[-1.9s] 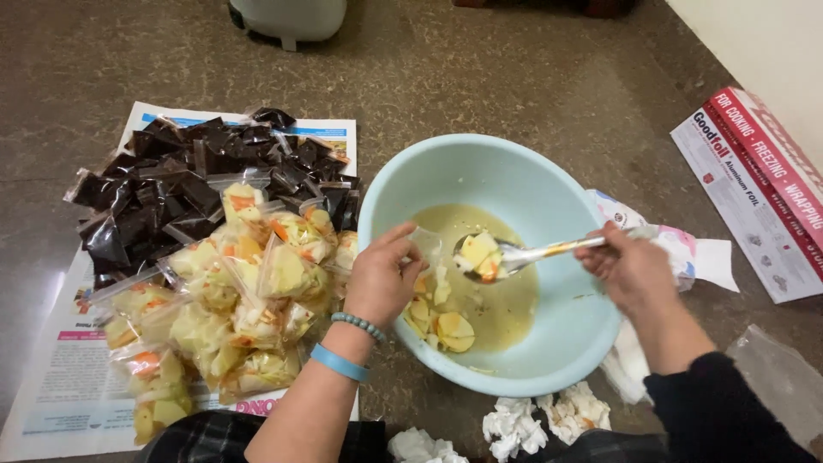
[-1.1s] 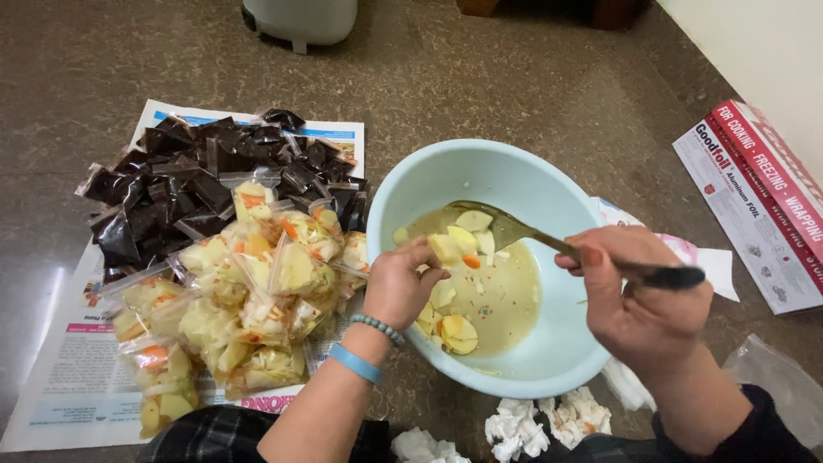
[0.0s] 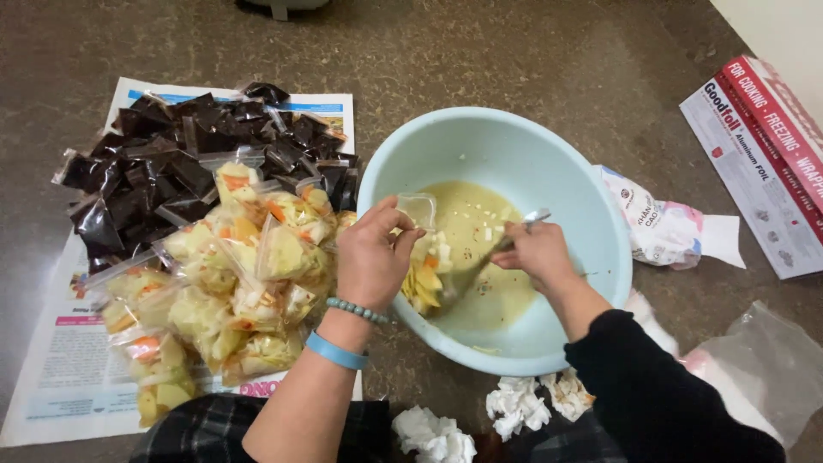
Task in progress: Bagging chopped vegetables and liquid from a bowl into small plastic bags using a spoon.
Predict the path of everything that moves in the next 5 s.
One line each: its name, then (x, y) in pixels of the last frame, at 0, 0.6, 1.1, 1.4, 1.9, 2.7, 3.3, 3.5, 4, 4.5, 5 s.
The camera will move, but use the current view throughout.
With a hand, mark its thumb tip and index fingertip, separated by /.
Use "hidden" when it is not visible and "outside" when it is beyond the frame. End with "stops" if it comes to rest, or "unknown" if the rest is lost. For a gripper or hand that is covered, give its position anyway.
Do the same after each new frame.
large metal spoon: (478, 268) (524, 228) (527, 232) (520, 241) (504, 242) (450, 247) (534, 236) (526, 226) (512, 253) (531, 244) (520, 259)
small clear zip bag: (415, 221) (429, 241) (427, 244) (428, 241) (421, 248) (398, 211) (417, 245) (417, 246) (422, 248) (422, 244) (418, 240)
left hand: (417, 231)/(411, 230) (420, 251)/(414, 247) (411, 260)/(419, 260) (420, 254)/(425, 253) (417, 259)/(417, 255) (385, 208)/(386, 216) (411, 254)/(414, 252) (416, 264)/(417, 264) (424, 267)/(420, 264) (418, 262)/(413, 264) (417, 246)/(406, 247)
right hand: (511, 226)/(510, 236) (604, 204)/(597, 204) (603, 240)/(588, 237) (564, 283)/(559, 277) (551, 289)/(552, 276) (497, 233)/(486, 237) (624, 220)/(613, 218) (620, 213)/(608, 214) (556, 275)/(551, 282) (600, 260)/(582, 265) (553, 265)/(540, 256)

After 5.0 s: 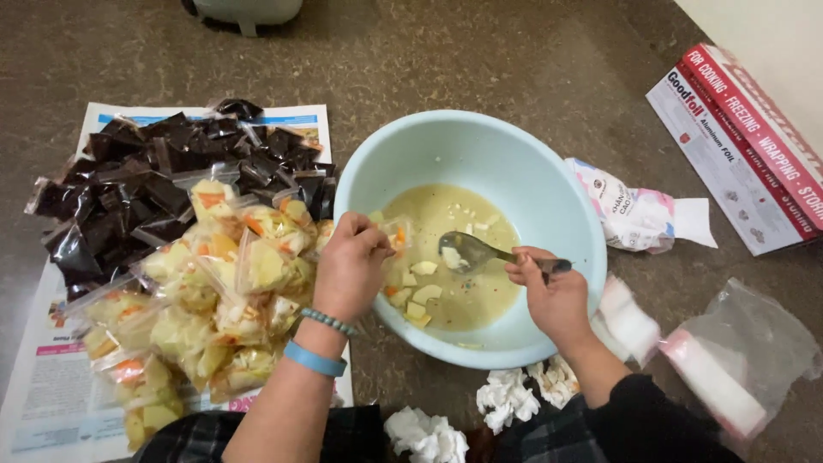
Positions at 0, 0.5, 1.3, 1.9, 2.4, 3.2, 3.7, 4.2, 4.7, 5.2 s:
large metal spoon: (498, 255) (491, 266) (477, 250) (480, 313) (477, 339) stops
small clear zip bag: (393, 244) (395, 243) (401, 253) (403, 249) (412, 256) (414, 264) (434, 295) (466, 417) outside outside
left hand: (393, 250)/(382, 252) (393, 247)/(385, 251) (404, 272)/(400, 271) (394, 264)/(396, 268) (404, 265)/(394, 275) (408, 262)/(398, 270) (416, 278)/(413, 275) (439, 380)/(418, 391) outside outside
right hand: (528, 258)/(514, 251) (560, 250)/(549, 252) (523, 298)/(522, 282) (467, 397)/(473, 344) (431, 265)/(427, 241) (432, 286)/(418, 262) (468, 303)/(457, 304) (519, 423)/(519, 439) outside outside

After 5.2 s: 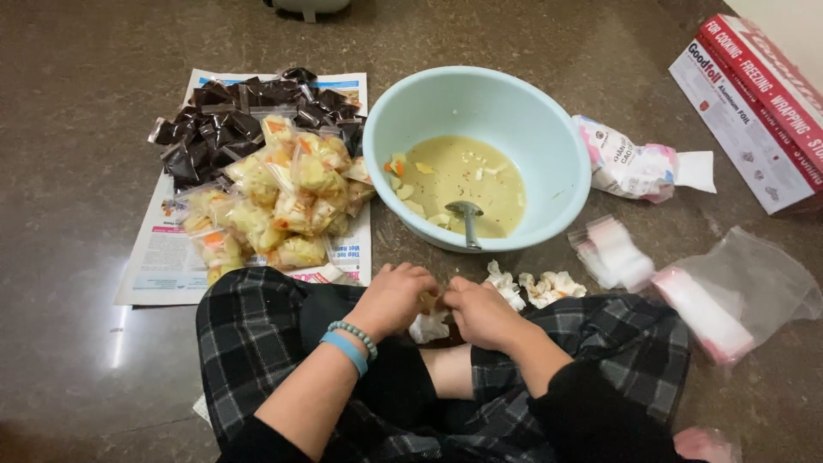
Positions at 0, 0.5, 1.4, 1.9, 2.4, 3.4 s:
small clear zip bag: (433, 304) (429, 291) (432, 299) (430, 299) (431, 303) (456, 200)
left hand: (428, 309)/(428, 300) (419, 283)/(421, 276) (420, 286)/(415, 286) (425, 289)/(420, 287) (429, 292)/(424, 289) (443, 148)/(435, 169)
right hand: (455, 307)/(454, 315) (452, 297)/(442, 272) (449, 301)/(444, 273) (445, 301)/(439, 276) (441, 296)/(439, 278) (508, 194)/(516, 174)

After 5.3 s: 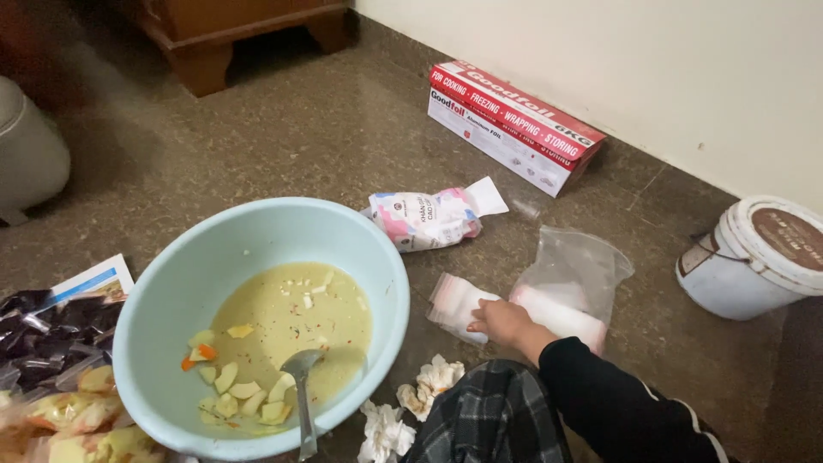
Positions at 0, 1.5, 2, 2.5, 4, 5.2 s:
small clear zip bag: hidden outside outside outside outside (103, 305)
left hand: (167, 455)/(144, 426) outside outside outside outside (47, 318)/(49, 333)
right hand: (471, 328)/(476, 318) outside outside outside (167, 399)/(148, 381) (147, 371)/(134, 258)

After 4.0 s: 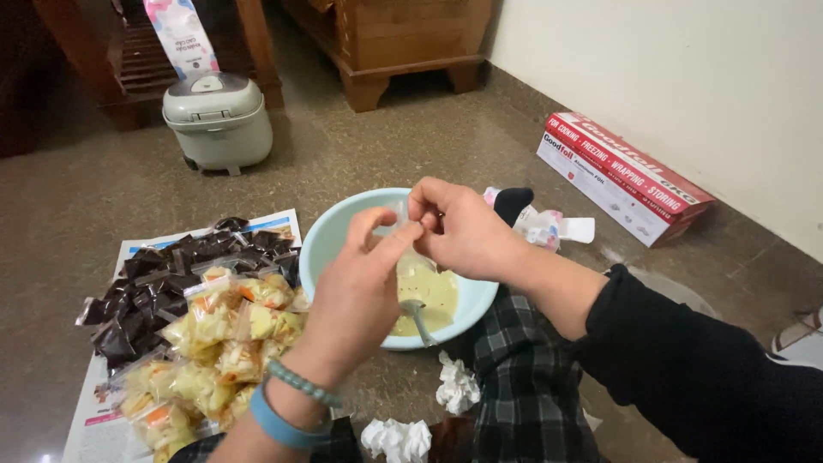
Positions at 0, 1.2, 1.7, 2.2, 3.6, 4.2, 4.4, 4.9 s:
large metal spoon: (418, 319) (418, 319) (418, 319) (418, 319) (372, 263) (424, 247) (432, 266) (403, 298)
small clear zip bag: (411, 251) (355, 209) (348, 204) (315, 201) (291, 232) (312, 221) stops
left hand: (388, 253)/(421, 223) (337, 205)/(331, 216) (328, 191)/(325, 202) (305, 209)/(303, 207) (285, 231)/(279, 236) (309, 225)/(303, 226) (312, 225)/(308, 226) (315, 229)/(311, 228)
right hand: (419, 238)/(415, 226) (370, 250)/(364, 192) (358, 250)/(355, 226) (419, 342)/(381, 301) (395, 253)/(382, 255) (427, 241)/(424, 241) (433, 248)/(432, 251) (436, 261)/(433, 270)

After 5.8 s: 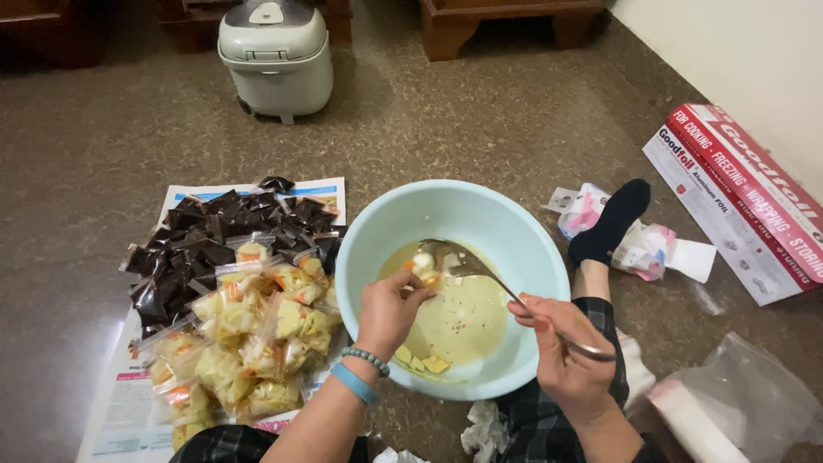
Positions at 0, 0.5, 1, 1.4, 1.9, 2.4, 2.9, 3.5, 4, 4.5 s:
large metal spoon: (495, 279) (516, 268) (429, 317) (456, 264) (441, 316) (496, 264) (436, 290) (467, 264) (476, 286) (433, 253)
small clear zip bag: (422, 274) (391, 286) (369, 279) (365, 272) (365, 267) (402, 297) (422, 301) (394, 316) (371, 288) (365, 273)
left hand: (427, 297)/(421, 295) (393, 285)/(384, 285) (369, 277)/(361, 278) (365, 274)/(355, 274) (364, 269)/(354, 269) (404, 309)/(393, 306) (423, 319)/(414, 314) (407, 312)/(395, 309) (370, 287)/(356, 286) (364, 274)/(352, 274)
right hand: (535, 319)/(530, 305) (545, 267)/(540, 272) (443, 297)/(441, 318) (473, 268)/(467, 265) (482, 298)/(481, 304) (557, 232)/(545, 243) (447, 299)/(441, 300) (514, 274)/(505, 270) (488, 289)/(482, 284) (453, 260)/(443, 253)

